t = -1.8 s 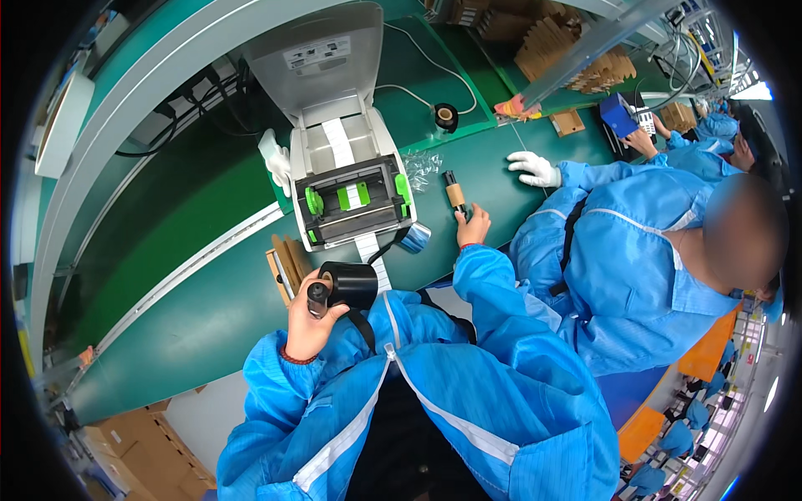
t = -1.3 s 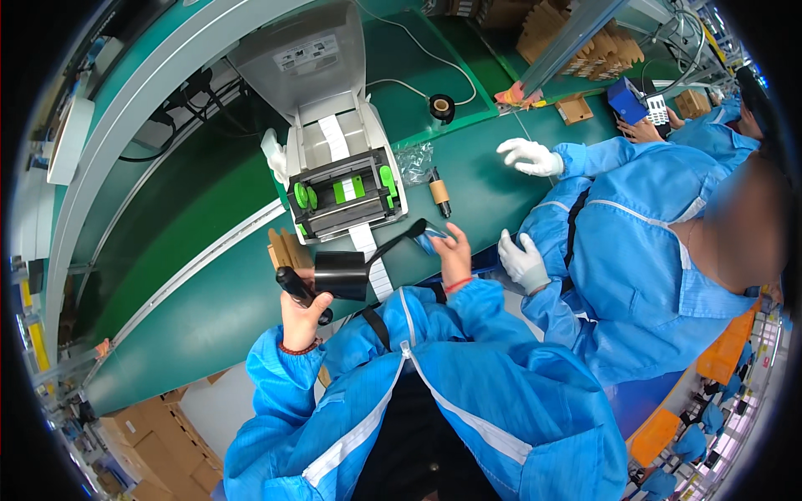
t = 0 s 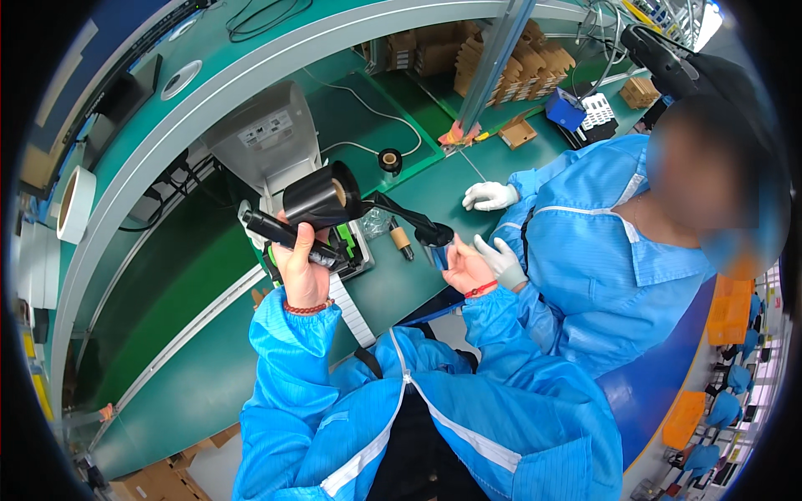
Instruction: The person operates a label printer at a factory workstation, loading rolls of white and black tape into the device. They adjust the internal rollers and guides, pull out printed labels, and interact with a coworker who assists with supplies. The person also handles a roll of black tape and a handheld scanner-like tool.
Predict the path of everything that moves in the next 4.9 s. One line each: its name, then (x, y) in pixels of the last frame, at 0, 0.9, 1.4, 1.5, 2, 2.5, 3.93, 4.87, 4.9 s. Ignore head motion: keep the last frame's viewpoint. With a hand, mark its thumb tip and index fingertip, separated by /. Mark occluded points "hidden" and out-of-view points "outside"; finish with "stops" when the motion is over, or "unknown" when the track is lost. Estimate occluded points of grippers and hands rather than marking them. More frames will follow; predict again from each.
black ribbon roll: (321, 197) (354, 165) (347, 155) (347, 155) (362, 160) (389, 179) (480, 208) (624, 295) (627, 301)
black plastic spindle: (291, 237) (302, 203) (307, 198) (306, 197) (316, 195) (337, 207) (320, 248) (469, 295) (468, 292)
left hand: (305, 220)/(299, 201) (332, 194)/(325, 163) (333, 180)/(323, 159) (334, 180)/(322, 161) (346, 183)/(335, 160) (373, 199)/(365, 171) (367, 259)/(361, 241) (483, 316)/(481, 289) (483, 313)/(480, 288)
right hand: (459, 234)/(450, 229) (448, 239)/(421, 233) (431, 281)/(423, 259) (434, 281)/(430, 256) (457, 267)/(454, 252) (418, 222)/(427, 182) (495, 237)/(527, 196) (636, 336)/(673, 290) (637, 342)/(674, 298)

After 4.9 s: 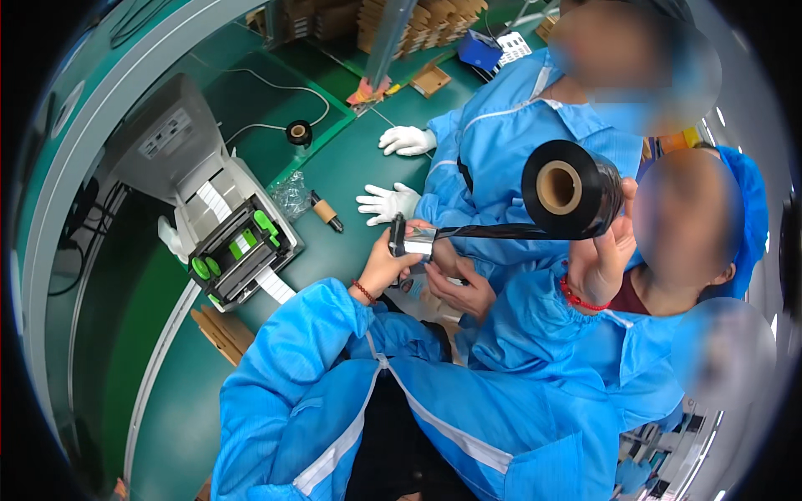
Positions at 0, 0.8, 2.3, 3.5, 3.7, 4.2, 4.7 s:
black ribbon roll: (570, 189) (576, 339) (563, 327) (578, 338) (578, 337) (579, 347) (573, 352)
black plastic spindle: (399, 239) (400, 258) (414, 273) (406, 278) (407, 277) (415, 281) (449, 282)
left hand: (420, 256)/(412, 233) (419, 276)/(421, 260) (433, 273)/(432, 270) (424, 285)/(421, 276) (424, 283)/(422, 275) (432, 289)/(428, 280) (462, 300)/(461, 287)
right hand: (597, 229)/(624, 177) (587, 356)/(611, 322) (572, 347)/(590, 320) (586, 357)/(604, 334) (586, 356)/(604, 334) (584, 365)/(603, 342) (581, 370)/(600, 346)

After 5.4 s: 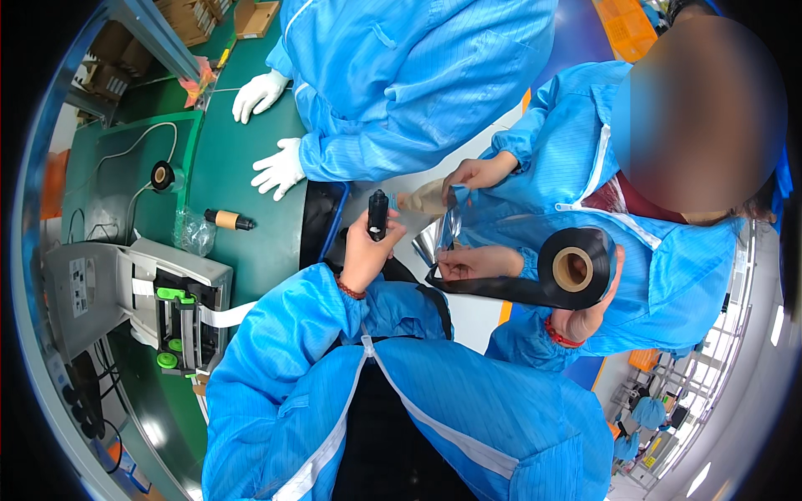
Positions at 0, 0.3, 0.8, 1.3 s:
black plastic spindle: (377, 215) (412, 212) (434, 216) (420, 206)
left hand: (404, 229)/(394, 215) (427, 228)/(416, 209) (443, 232)/(439, 221) (436, 223)/(434, 215)
right hand: (589, 299)/(614, 242) (589, 293)/(612, 245) (590, 294)/(612, 241) (597, 277)/(614, 227)

